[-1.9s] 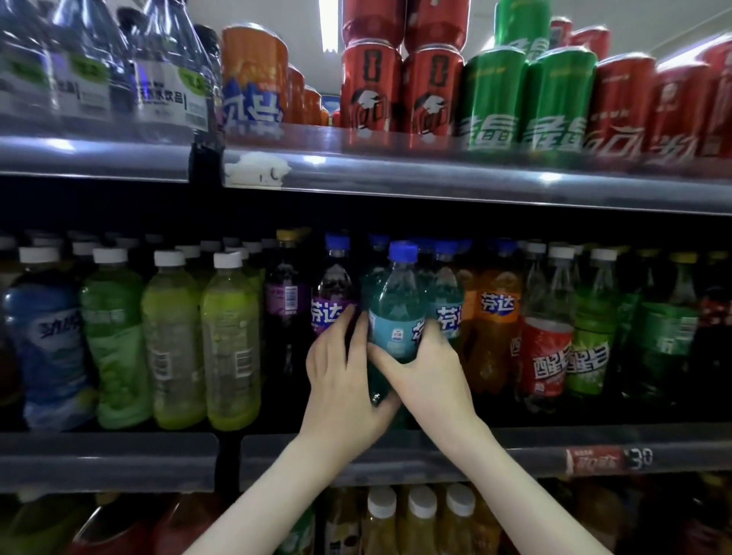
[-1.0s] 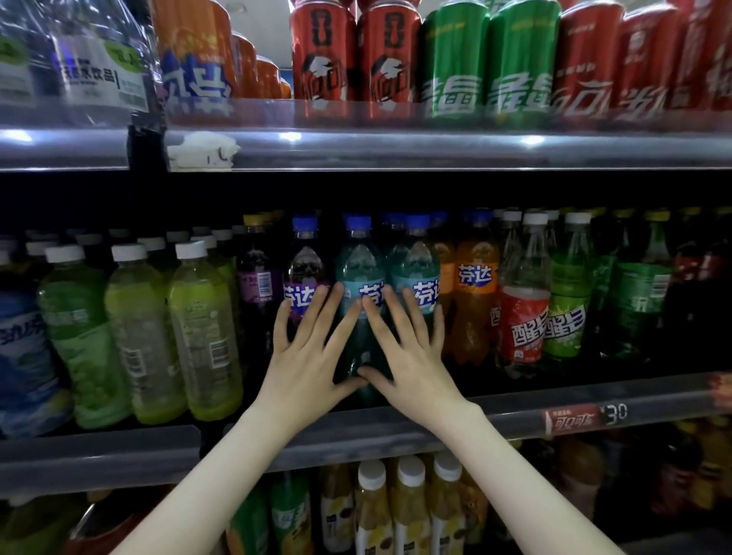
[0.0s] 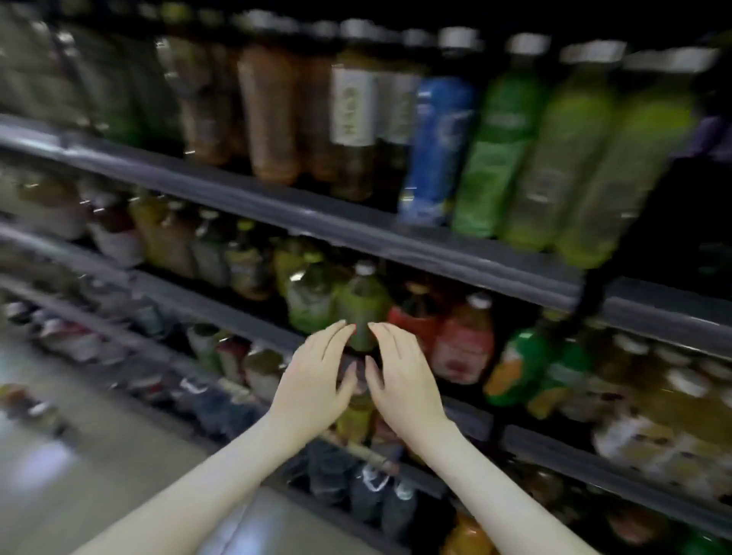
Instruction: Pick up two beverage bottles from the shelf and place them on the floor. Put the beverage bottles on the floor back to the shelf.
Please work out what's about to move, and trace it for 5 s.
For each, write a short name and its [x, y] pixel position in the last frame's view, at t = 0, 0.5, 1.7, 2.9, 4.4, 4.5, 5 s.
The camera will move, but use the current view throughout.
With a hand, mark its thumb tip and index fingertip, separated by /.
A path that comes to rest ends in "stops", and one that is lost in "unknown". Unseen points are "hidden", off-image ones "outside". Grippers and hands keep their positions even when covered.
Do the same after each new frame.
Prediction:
left hand: [338, 365]/[335, 334] outside outside outside outside outside outside
right hand: [355, 358]/[356, 333] [60, 371]/[68, 347] [14, 432]/[17, 427] outside outside outside outside

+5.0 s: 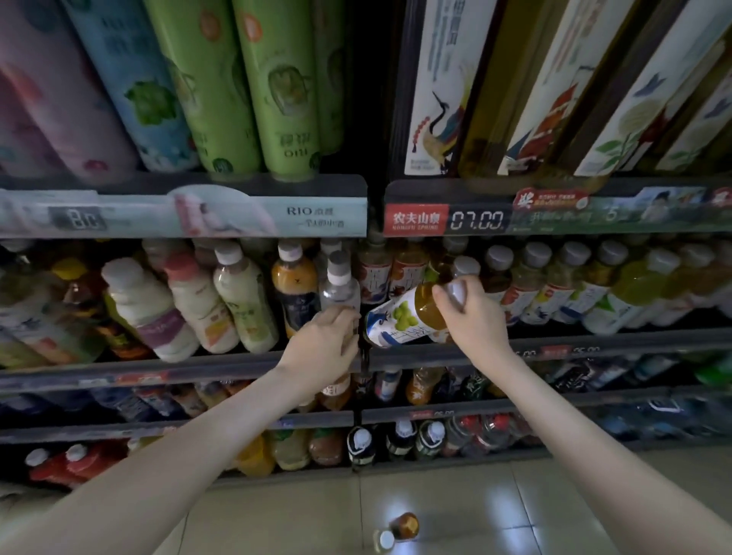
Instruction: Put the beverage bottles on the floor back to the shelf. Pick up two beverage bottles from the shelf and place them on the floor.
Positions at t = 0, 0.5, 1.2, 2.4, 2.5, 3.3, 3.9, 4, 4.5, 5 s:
tea bottle with green grape and blue whale label: [412, 315] [404, 304] [407, 322] [418, 298] [419, 297] [430, 322] [431, 317] [429, 313] [430, 314] [360, 343]
tea bottle with white and yellow fruit label: [556, 286] [556, 286] [556, 286] [556, 286] [556, 286] [549, 288] [558, 302] [561, 308] [533, 325] [418, 304]
left hand: [354, 331]/[356, 316] [332, 319]/[352, 283] [386, 345]/[385, 303] [430, 288]/[428, 247] [429, 297]/[431, 249] [433, 334]/[432, 295] [436, 330]/[431, 289] [437, 326]/[425, 290] [444, 323]/[423, 291] [370, 339]/[340, 297]
right hand: [435, 284]/[450, 291] [408, 288]/[419, 260] [391, 327]/[412, 294] [471, 304]/[451, 253] [473, 306]/[451, 254] [554, 284]/[573, 241] [563, 289]/[579, 271] [571, 302]/[586, 289] [548, 299]/[557, 284] [416, 290]/[428, 258]

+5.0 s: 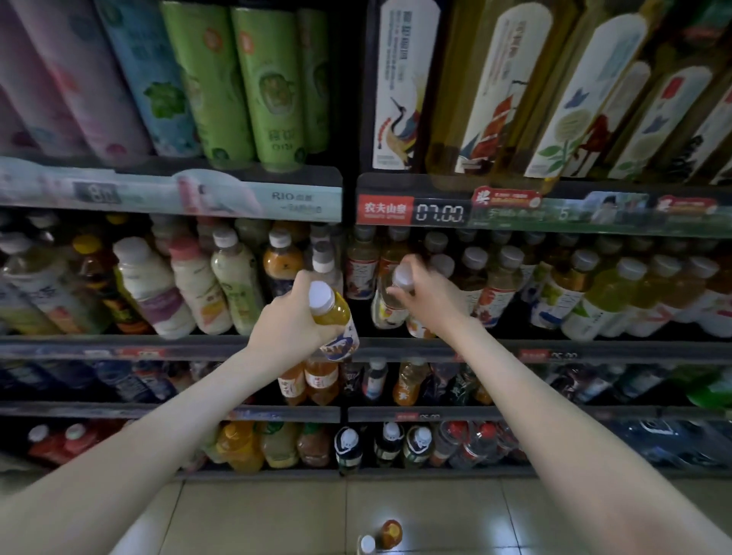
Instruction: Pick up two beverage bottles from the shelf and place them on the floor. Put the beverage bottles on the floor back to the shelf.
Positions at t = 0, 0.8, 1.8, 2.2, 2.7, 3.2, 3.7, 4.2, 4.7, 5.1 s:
tea bottle with green grape and blue whale label: [332, 324] [431, 334] [546, 309] [526, 297] [518, 290] [518, 290] [518, 290] [518, 290] hidden hidden
tea bottle with white and yellow fruit label: [392, 298] [396, 271] [396, 271] [396, 271] [396, 271] [396, 271] [396, 271] [396, 271] hidden hidden
yellow juice bottle with white cap and citrus label: [366, 545] [366, 545] [366, 545] [366, 545] [366, 545] [366, 545] [362, 545] [521, 500] outside outside
left hand: [341, 321]/[316, 282] [449, 285]/[417, 276] [444, 298]/[440, 262] [434, 313]/[389, 253] [426, 308]/[399, 252] [348, 523]/[356, 506] outside [545, 532]/[514, 484] outside outside
right hand: [390, 282]/[403, 256] [422, 336]/[428, 304] [531, 308]/[562, 292] [513, 303]/[556, 277] [510, 309]/[555, 274] [387, 519]/[380, 491] [362, 545]/[360, 531] [544, 459]/[554, 462] outside outside

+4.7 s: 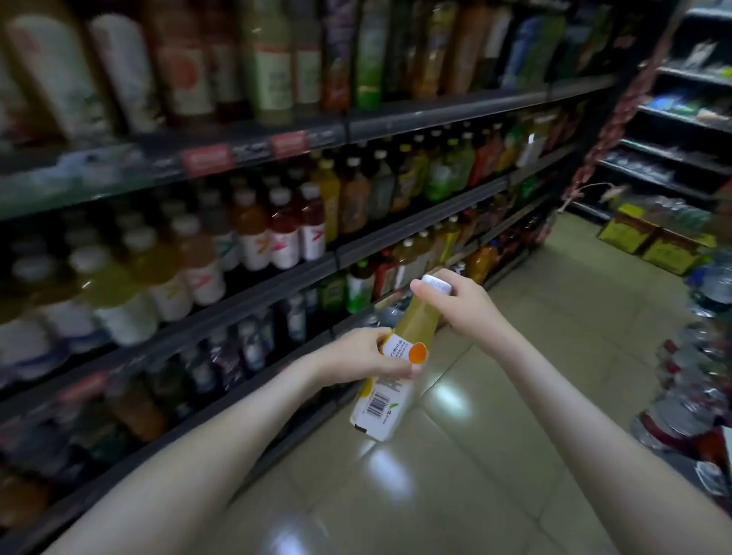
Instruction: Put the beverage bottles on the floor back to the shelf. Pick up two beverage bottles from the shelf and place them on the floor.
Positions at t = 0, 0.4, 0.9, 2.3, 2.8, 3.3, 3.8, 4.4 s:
yellow juice bottle with white cap and citrus label: [399, 360] [543, 236] [604, 195] [557, 134] [553, 138] [556, 134] [567, 137] [575, 143]
left hand: [420, 371]/[403, 360] [552, 252]/[539, 235] [624, 187]/[604, 189] [557, 146]/[545, 138] [555, 141]/[541, 136] [568, 129]/[556, 130] [583, 127]/[561, 128] [584, 148]/[568, 140]
right hand: [411, 281]/[428, 301] [562, 191]/[573, 204] [633, 147]/[636, 161] [567, 121]/[564, 117] [560, 132]/[554, 125] [565, 144]/[551, 131] [571, 144]/[561, 139] [576, 137]/[568, 139]

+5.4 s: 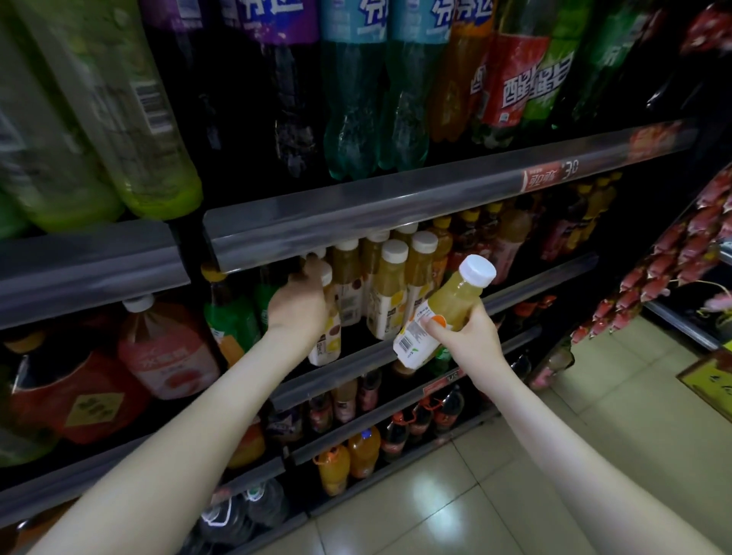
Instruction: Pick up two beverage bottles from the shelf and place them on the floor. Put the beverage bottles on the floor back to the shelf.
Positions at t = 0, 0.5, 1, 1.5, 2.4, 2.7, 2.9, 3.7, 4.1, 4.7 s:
yellow juice bottle with white cap and citrus label: [441, 314] [459, 289] [488, 275] [460, 286] [456, 290] [432, 295] [404, 289] [400, 282] stops
yellow juice bottle with white cap and passion fruit label: [324, 317] [330, 302] stops
yellow juice bottle with white cap and citrus label: [388, 291] [388, 291] [422, 281] [399, 300] [381, 303] [387, 293] [382, 300] [368, 321] [353, 347] [333, 359]
yellow juice bottle with white cap and passion fruit label: [417, 278] [417, 278] [417, 278] [417, 278] [417, 278] [417, 278] [417, 278] [425, 282] [437, 309] [358, 302]
left hand: [328, 284]/[308, 253] [376, 295]/[360, 272] [409, 255]/[388, 228] [367, 292]/[339, 274] [362, 289]/[338, 265] [359, 286]/[334, 254] [353, 288]/[327, 256] [347, 294]/[310, 267] [350, 313]/[315, 283] [332, 309]/[300, 292]
right hand: [425, 317]/[443, 296] [441, 297]/[454, 276] [465, 288]/[474, 266] [437, 294]/[447, 274] [431, 300]/[446, 275] [402, 306]/[423, 280] [379, 306]/[410, 279] [422, 255]/[428, 236] [426, 275]/[429, 246] [350, 295]/[356, 249]

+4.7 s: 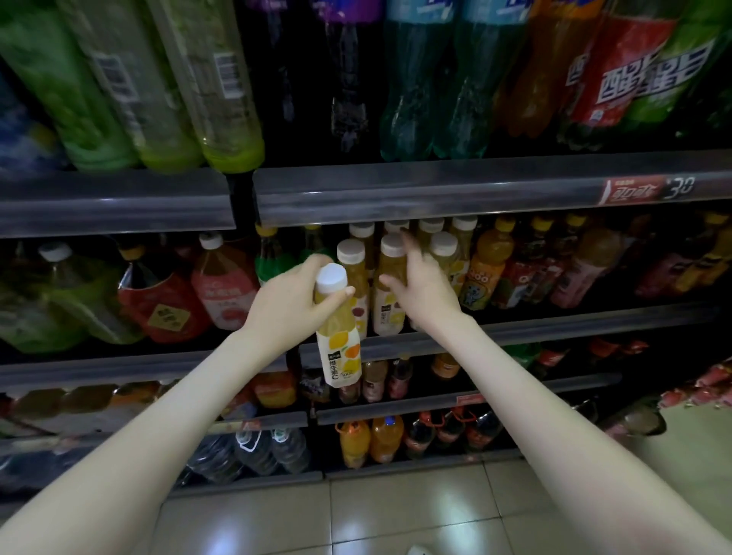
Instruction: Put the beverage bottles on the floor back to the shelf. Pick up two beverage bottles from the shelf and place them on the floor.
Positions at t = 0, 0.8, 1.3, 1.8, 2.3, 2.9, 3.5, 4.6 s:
yellow juice bottle with white cap and citrus label: [337, 326] [488, 284] [462, 275] [470, 276] hidden hidden hidden hidden
left hand: [354, 282]/[332, 261] [366, 311]/[332, 305] [376, 300]/[339, 297] [305, 382]/[295, 363] outside outside outside outside
right hand: [381, 276]/[400, 234] [465, 295]/[478, 283] [444, 303]/[458, 275] [367, 382]/[372, 351] outside outside outside outside

